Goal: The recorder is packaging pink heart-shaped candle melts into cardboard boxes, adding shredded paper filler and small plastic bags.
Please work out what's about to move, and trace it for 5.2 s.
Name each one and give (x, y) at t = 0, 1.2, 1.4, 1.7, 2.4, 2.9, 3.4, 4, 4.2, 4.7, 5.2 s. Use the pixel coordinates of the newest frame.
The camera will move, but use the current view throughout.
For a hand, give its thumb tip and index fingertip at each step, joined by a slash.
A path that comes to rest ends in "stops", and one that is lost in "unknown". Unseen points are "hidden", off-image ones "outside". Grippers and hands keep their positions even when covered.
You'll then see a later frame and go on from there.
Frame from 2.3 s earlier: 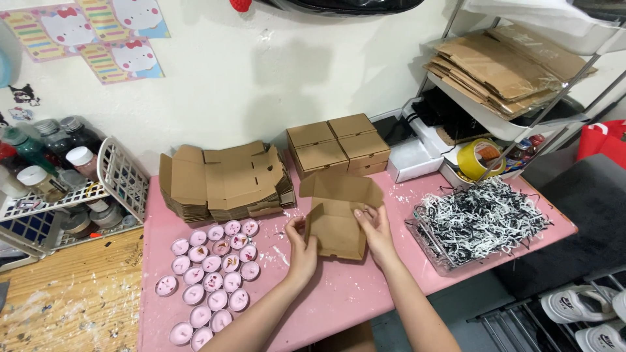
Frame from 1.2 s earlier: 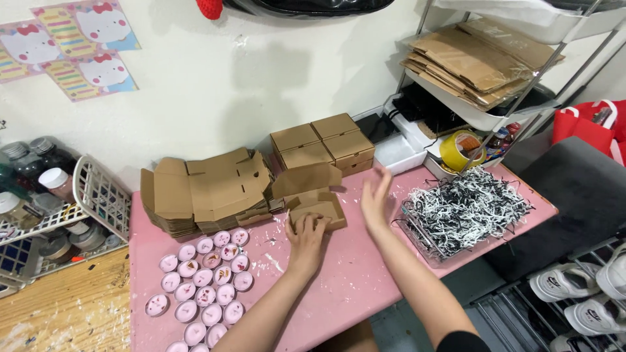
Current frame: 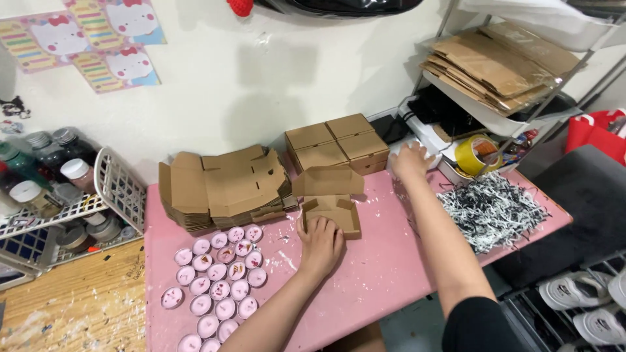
small brown cardboard box: (330, 212) (340, 216) stops
clump of black and white shredded paper: hidden (442, 202) (441, 199) (442, 204) (381, 160) (363, 187) (339, 210) (336, 221) (340, 223) stops
left hand: (341, 233)/(337, 230) (426, 200)/(437, 195) (429, 198)/(436, 187) (423, 200)/(434, 197) (372, 158)/(379, 144) (354, 187)/(367, 170) (328, 223)/(336, 199) (325, 213)/(315, 198) (334, 230)/(332, 211) (329, 229)/(329, 224) (333, 224)/(332, 212)
right hand: (394, 156)/(405, 147) (444, 224)/(451, 200) (446, 217)/(449, 210) (446, 219)/(455, 201) (441, 225)/(443, 217) (363, 213)/(370, 177) (356, 223)/(350, 197) (343, 218)/(341, 204) (344, 212)/(339, 199) (347, 222)/(348, 216) (353, 224)/(356, 219)

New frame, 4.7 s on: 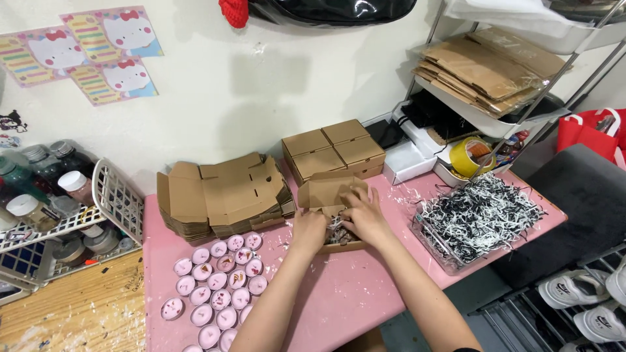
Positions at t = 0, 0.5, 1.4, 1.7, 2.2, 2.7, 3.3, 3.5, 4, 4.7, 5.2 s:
left hand: (328, 235)/(327, 230) (331, 229)/(330, 217) (324, 230)/(327, 223) (344, 228)/(333, 234) (315, 218)/(309, 217) (314, 219)/(306, 235) (320, 221)/(316, 215) (316, 224)/(310, 224) (324, 235)/(323, 228) (311, 226)/(309, 225) (314, 227)/(314, 219)
right hand: (345, 227)/(346, 221) (351, 229)/(354, 224) (354, 224)/(351, 221) (354, 218)/(350, 227) (361, 215)/(363, 205) (361, 214)/(362, 212) (354, 218)/(352, 213) (351, 222)/(350, 222) (356, 213)/(349, 222) (354, 212)/(356, 216) (353, 212)/(355, 217)

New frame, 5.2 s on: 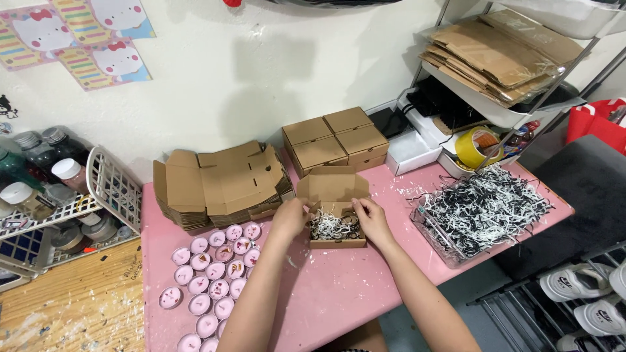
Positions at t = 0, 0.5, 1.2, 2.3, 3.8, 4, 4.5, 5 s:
small clear plastic bag: hidden hidden hidden (359, 162) (319, 217) (314, 224) (310, 239) (313, 238)
left hand: (313, 217)/(313, 208) (312, 213)/(305, 211) (314, 218)/(308, 213) (326, 187)/(311, 176) (311, 208)/(307, 203) (314, 205)/(308, 203) (323, 210)/(313, 214) (324, 218)/(329, 195)
right hand: (353, 203)/(355, 207) (362, 197)/(356, 204) (397, 154)/(402, 146) (367, 165)/(366, 161) (336, 212)/(332, 197) (335, 214)/(331, 196) (334, 228)/(330, 218) (337, 221)/(335, 222)

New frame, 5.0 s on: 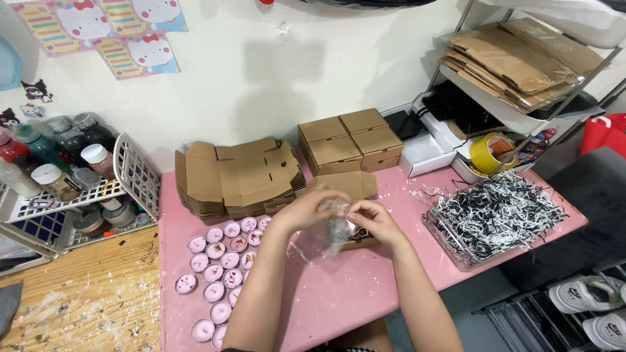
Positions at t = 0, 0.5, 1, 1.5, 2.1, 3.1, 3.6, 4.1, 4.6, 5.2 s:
small clear plastic bag: (327, 233) (334, 243) (288, 198) (288, 201) (310, 239) (348, 204) (355, 204) (354, 222) (353, 225) (351, 227)
pink tealight candle: (264, 223) (264, 223) (271, 221) (279, 220) (334, 184) (346, 207) (361, 207) (357, 224) stops
left hand: (339, 213)/(345, 191) (340, 211)/(343, 214) (286, 173)/(280, 176) (285, 180)/(280, 179) (316, 214)/(314, 212) (343, 188)/(337, 184) (331, 197)/(331, 197) (332, 226)/(326, 214) (337, 226)/(316, 202) (349, 251)/(322, 205)
right hand: (351, 218)/(349, 219) (349, 231)/(351, 231) (284, 236)/(276, 220) (280, 236)/(279, 207) (343, 200)/(335, 170) (362, 197)/(357, 192) (384, 198)/(380, 194) (371, 215)/(369, 202) (366, 219)/(377, 196) (369, 211)/(367, 206)

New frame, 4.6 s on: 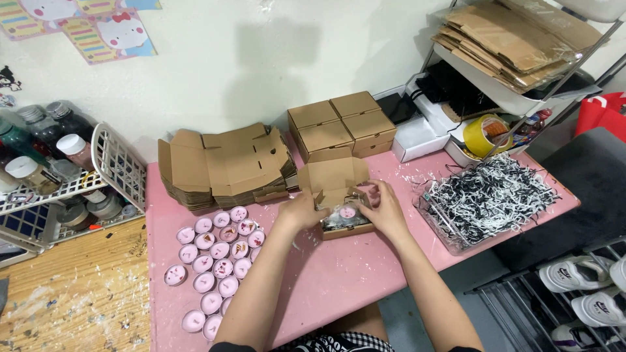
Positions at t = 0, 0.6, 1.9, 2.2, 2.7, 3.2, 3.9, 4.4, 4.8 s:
small brown cardboard box: (343, 209) (343, 208) (340, 204) (342, 201) (341, 203) (343, 205) (338, 205) (338, 187) (330, 107)
clump of black and white shredded paper: (342, 220) (342, 220) (336, 208) (336, 205) hidden hidden hidden hidden hidden
left hand: (328, 213)/(307, 190) (340, 239)/(313, 193) (337, 224)/(308, 187) (339, 224)/(307, 186) (339, 222)/(308, 187) (336, 216)/(316, 188) (326, 211)/(321, 200) (334, 212)/(327, 186) (320, 132)/(317, 112)
right hand: (358, 206)/(368, 182) (361, 198)/(359, 192) (350, 212)/(365, 179) (344, 210)/(369, 176) (367, 199)/(360, 181) (354, 203)/(352, 190) (345, 227)/(344, 200) (351, 207)/(350, 189) (341, 124)/(339, 112)

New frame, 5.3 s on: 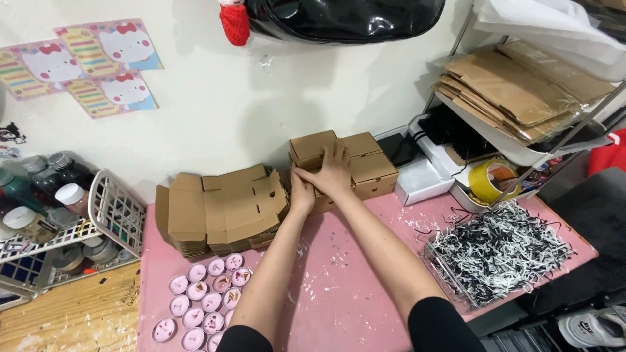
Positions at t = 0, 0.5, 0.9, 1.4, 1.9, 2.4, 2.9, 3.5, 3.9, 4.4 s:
small brown cardboard box: (315, 150) (352, 143) (353, 143) (351, 149) stops
brown cardboard box blank: (222, 202) (222, 202) (222, 202) (222, 202) (221, 204) (217, 207) (321, 224) (342, 248) (325, 251) (328, 247)
left hand: (308, 179)/(292, 162) (309, 179)/(292, 168) (309, 178)/(293, 168) (285, 191)/(276, 176) (267, 229)/(260, 216) (246, 199)/(244, 199) (297, 258)/(293, 255) (330, 285)/(295, 251) (302, 275)/(289, 234) (325, 315)/(304, 255)
right hand: (296, 172)/(326, 144) (336, 160)/(358, 135) (339, 160)/(363, 135) (313, 190)/(319, 171) (295, 224)/(297, 198) (271, 272)/(267, 236) (389, 231)/(359, 202) (385, 265)/(370, 235) (357, 282)/(354, 236) (362, 278)/(363, 232)

